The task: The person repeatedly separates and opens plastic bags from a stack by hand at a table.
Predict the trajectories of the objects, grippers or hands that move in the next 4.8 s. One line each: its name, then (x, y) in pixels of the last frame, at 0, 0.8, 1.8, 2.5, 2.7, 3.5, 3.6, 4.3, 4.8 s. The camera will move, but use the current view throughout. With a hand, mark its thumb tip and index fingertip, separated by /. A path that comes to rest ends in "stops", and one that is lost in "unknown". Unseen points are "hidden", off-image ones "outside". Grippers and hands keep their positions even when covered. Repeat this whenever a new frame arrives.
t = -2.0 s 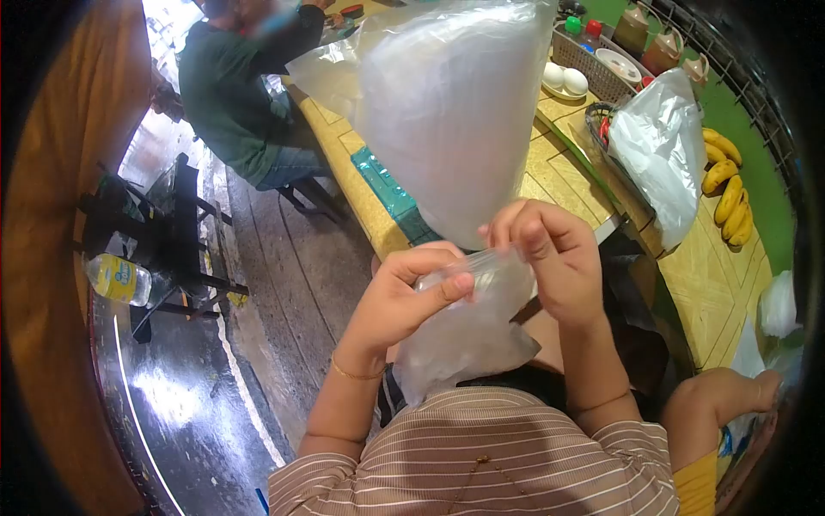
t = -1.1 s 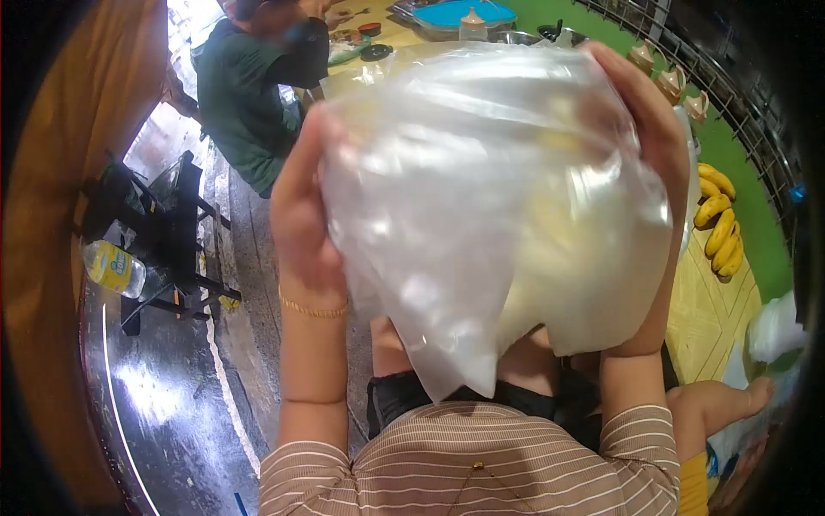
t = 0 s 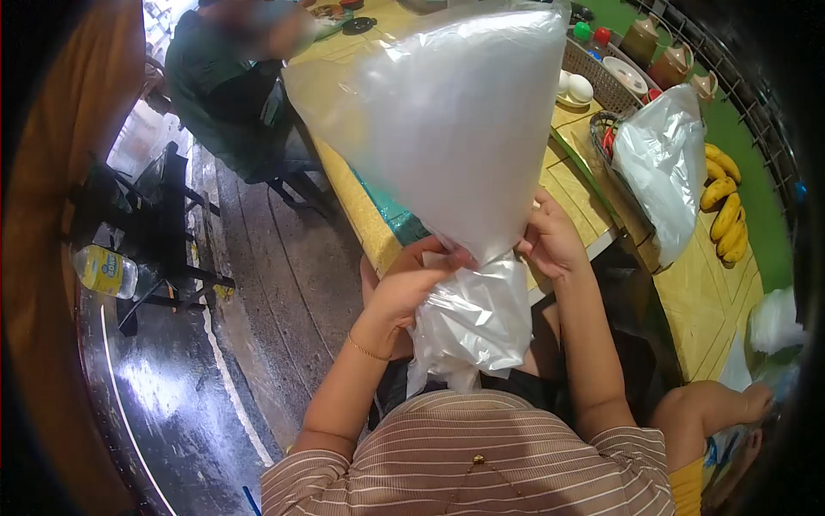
bunch of flat clear plastic bags: (470, 320) (459, 342) (493, 350) (443, 373) (431, 344) (448, 316) (449, 319) (449, 342) (421, 295)
clear plastic bag: hidden hidden (569, 321) (634, 308) (536, 186) (467, 113) (461, 114) (461, 122) (451, 109)
left hand: (465, 256)/(468, 250) (477, 304)/(468, 287) (506, 312)/(494, 316) (449, 319)/(442, 317) (294, 119)/(325, 112) (400, 181)/(422, 175) (403, 192)/(420, 188) (465, 244)/(470, 241) (384, 177)/(405, 178)
right hand: (520, 203)/(510, 191) (485, 300)/(491, 291) (554, 258)/(554, 257) (658, 118)/(626, 120) (603, 18)/(570, 19) (504, 146)/(492, 148) (503, 165)/(499, 171) (531, 175)/(520, 179) (515, 140)/(509, 145)

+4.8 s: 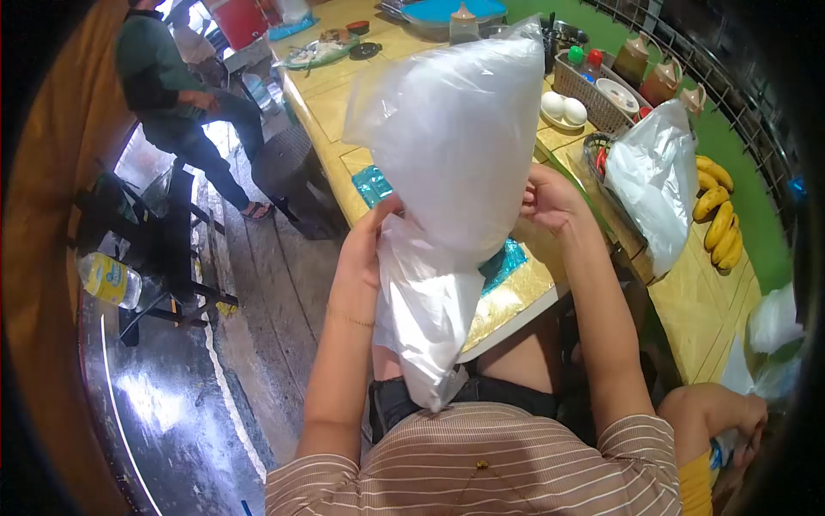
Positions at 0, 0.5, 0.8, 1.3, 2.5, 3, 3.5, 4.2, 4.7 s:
bunch of flat clear plastic bags: (425, 310) (404, 323) (413, 320) (422, 334) (477, 357) (445, 371) (466, 312) (416, 291) (430, 296)
clear plastic bag: hidden hidden hidden hidden (513, 306) (548, 284) (509, 170) (493, 138) (452, 118)
left hand: (392, 198)/(411, 200) (412, 183)/(430, 181) (425, 205)/(439, 194) (400, 215)/(403, 218) (460, 280)/(465, 310) (379, 284)/(389, 288) (369, 131)/(397, 119) (364, 129)/(390, 120) (408, 159)/(429, 160)
right hand: (513, 163)/(507, 168) (481, 162)/(474, 158) (487, 182)/(481, 175) (538, 191)/(536, 192) (569, 308)/(549, 310) (713, 192)/(675, 211) (594, 114)/(569, 113) (560, 122)/(534, 104) (488, 146)/(478, 142)

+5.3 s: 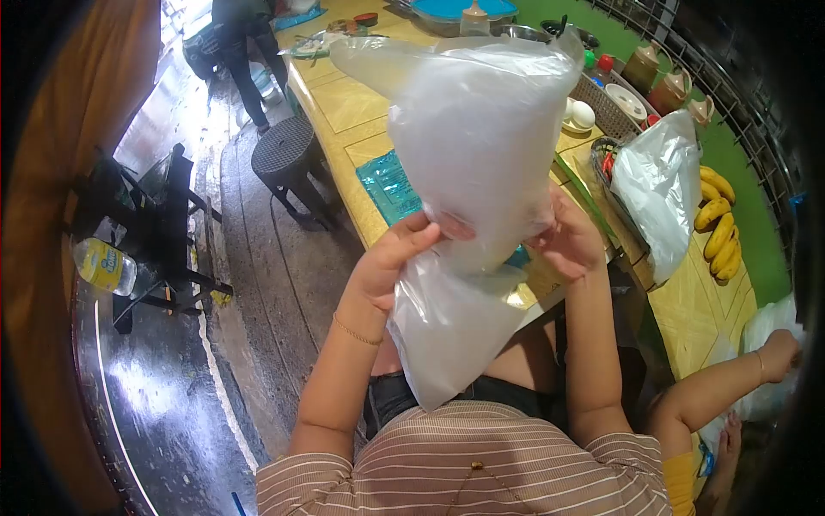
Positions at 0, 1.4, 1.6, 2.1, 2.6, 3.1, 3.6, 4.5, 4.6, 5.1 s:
bunch of flat clear plastic bags: (449, 329) (426, 307) (411, 289) (423, 296) (431, 302) (460, 329) (484, 354) (415, 317) (416, 313) (424, 272)
clear plastic bag: hidden hidden hidden hidden hidden hidden (514, 306) (479, 197) (491, 148) (470, 127)
left hand: (426, 220)/(453, 215) (416, 196)/(431, 189) (413, 176)/(432, 174) (436, 186)/(447, 174) (410, 207)/(392, 203) (479, 285)/(464, 241) (485, 284)/(482, 288) (381, 100)/(391, 82) (394, 115)/(412, 102) (396, 95)/(407, 82)
right hand: (551, 187)/(528, 177) (533, 202)/(526, 202) (527, 180)/(521, 180) (502, 184)/(505, 174) (535, 240)/(549, 216) (489, 277)/(493, 273) (547, 279)/(542, 280) (580, 73)/(556, 77) (558, 109)/(549, 113) (534, 154)/(530, 148)

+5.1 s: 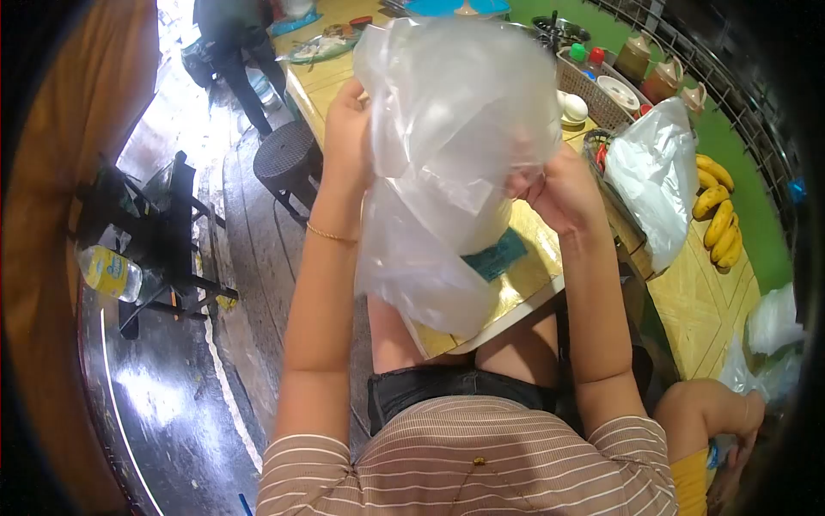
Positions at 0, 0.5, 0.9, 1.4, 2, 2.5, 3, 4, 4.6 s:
bunch of flat clear plastic bags: (419, 264) (390, 237) (394, 236) (427, 304) (444, 319) (415, 268) (420, 279) (553, 330) (563, 376)
clear plastic bag: (458, 123) (412, 101) (448, 105) (447, 143) (434, 139) (430, 133) (427, 133) (453, 134) (453, 134)
left hand: (385, 95)/(396, 82) (422, 99)/(423, 74) (411, 110)/(418, 98) (413, 189)/(427, 190) (432, 234)/(439, 230) (410, 152)/(433, 144) (426, 153)/(437, 145) (497, 272)/(486, 255) (544, 288)/(528, 282)
right hand: (521, 145)/(516, 140) (515, 116)/(506, 128) (516, 113)/(509, 118) (510, 174)/(506, 179) (512, 210)/(513, 202) (514, 169)/(515, 165) (493, 176)/(489, 160) (539, 306)/(558, 282) (565, 320)/(573, 309)

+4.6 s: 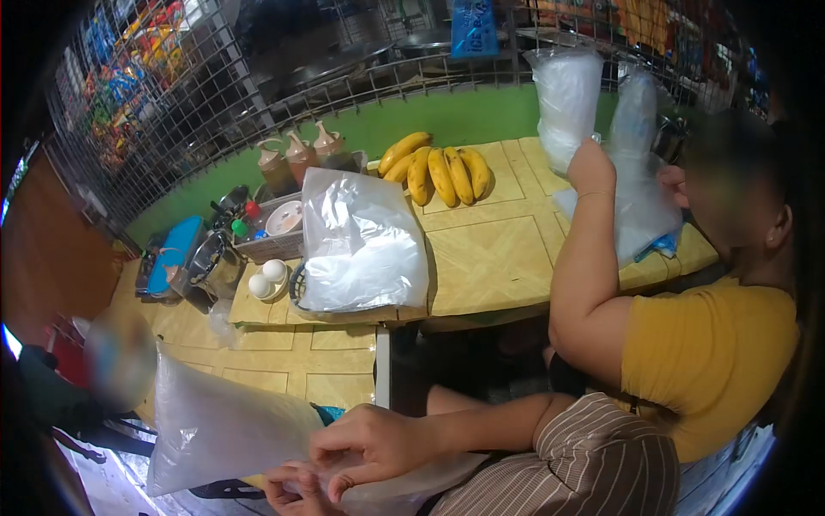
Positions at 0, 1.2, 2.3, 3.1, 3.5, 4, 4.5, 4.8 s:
bunch of flat clear plastic bags: (393, 490) outside outside outside outside (345, 503) (331, 505) outside
clear plastic bag: hidden (229, 514) (216, 410) (206, 422) stops
clear plastic bag: hidden hidden hidden hidden hidden hidden (317, 474) (292, 507)
left hand: (313, 471)/(306, 476) outside (267, 469)/(270, 459) (302, 493)/(292, 487) (312, 488)/(307, 486) (302, 479)/(299, 481) (309, 486)/(303, 479) outside
right hand: (338, 478)/(337, 465) (215, 391)/(240, 402) (283, 381)/(274, 388) (326, 497)/(316, 486) (303, 464)/(294, 462) (293, 452)/(292, 448) (280, 441)/(280, 443) (306, 461)/(309, 457)

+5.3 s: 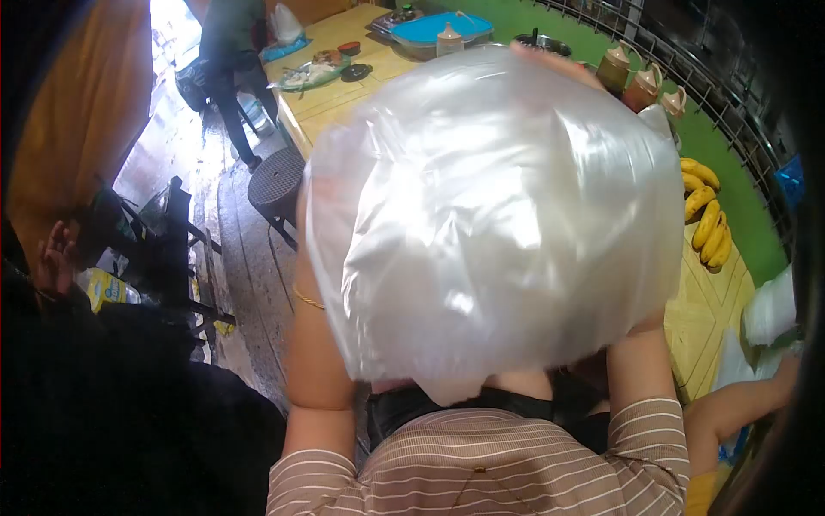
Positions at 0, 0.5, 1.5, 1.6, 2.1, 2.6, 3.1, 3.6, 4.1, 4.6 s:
bunch of flat clear plastic bags: (419, 297) (422, 298) (437, 337) (445, 336) (437, 338) (389, 310) (425, 324) (410, 333) (413, 372) (413, 379)
clear plastic bag: (503, 206) (468, 136) (430, 157) (425, 164) (418, 171) (397, 170) (401, 171) (436, 165) (448, 179) (446, 177)
left hand: (353, 163)/(374, 139) (354, 166)/(387, 160) (402, 252)/(424, 243) (427, 265)/(443, 249) (405, 261)/(419, 264) (375, 209)/(391, 207) (399, 213)/(418, 212) (392, 237)/(410, 233) (424, 281)/(433, 272) (439, 287)/(444, 275)
right hand: (541, 64)/(523, 75) (500, 127)/(492, 133) (513, 201)/(498, 187) (508, 210)/(497, 191) (496, 226)/(493, 204) (459, 182)/(456, 171) (445, 196)/(443, 194) (493, 207)/(483, 197) (503, 245)/(495, 230) (495, 247)/(502, 235)

